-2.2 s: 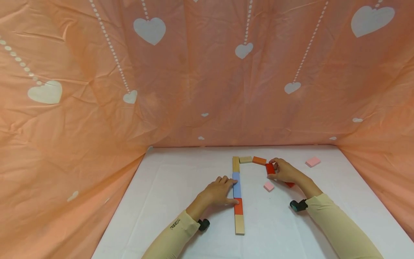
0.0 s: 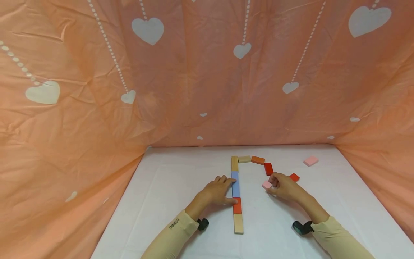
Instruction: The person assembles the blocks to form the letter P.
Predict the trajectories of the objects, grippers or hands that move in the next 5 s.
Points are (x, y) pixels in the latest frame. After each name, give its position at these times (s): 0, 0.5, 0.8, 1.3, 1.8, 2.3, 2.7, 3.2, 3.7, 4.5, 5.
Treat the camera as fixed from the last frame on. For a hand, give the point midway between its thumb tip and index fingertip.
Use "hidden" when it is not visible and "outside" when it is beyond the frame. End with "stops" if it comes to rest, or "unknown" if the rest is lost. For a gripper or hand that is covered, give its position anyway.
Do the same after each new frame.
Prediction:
small pink square block: (267, 185) (262, 184) (256, 182) (248, 180) (243, 180) stops
right hand: (266, 189) (261, 186) (255, 185) (247, 182) (242, 182) (241, 182) (241, 181) (253, 179) (271, 178) (285, 183) (286, 184)

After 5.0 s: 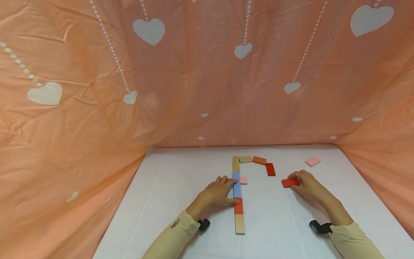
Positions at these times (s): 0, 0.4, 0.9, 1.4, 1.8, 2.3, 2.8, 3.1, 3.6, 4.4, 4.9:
red rectangular block: (290, 183) (280, 181) (267, 180) (259, 181) (255, 181) stops
right hand: (288, 184) (277, 183) (265, 182) (256, 183) (253, 182) (251, 183) (251, 183) (251, 183) (251, 181) (284, 166) (304, 161)

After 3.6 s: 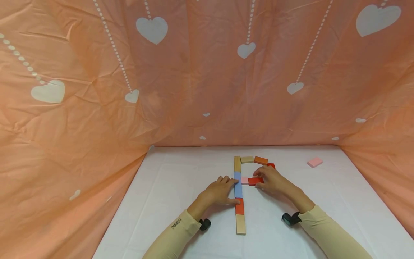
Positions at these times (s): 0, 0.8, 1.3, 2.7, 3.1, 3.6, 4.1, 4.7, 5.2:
pink rectangular block: (315, 163) (315, 163) (315, 163) (314, 162) (309, 163) (294, 168) (282, 175) (275, 180) (273, 181)
right hand: (253, 182) (286, 167) (307, 162) (316, 166) (309, 165) (293, 171) (282, 178) (275, 184) (272, 185)

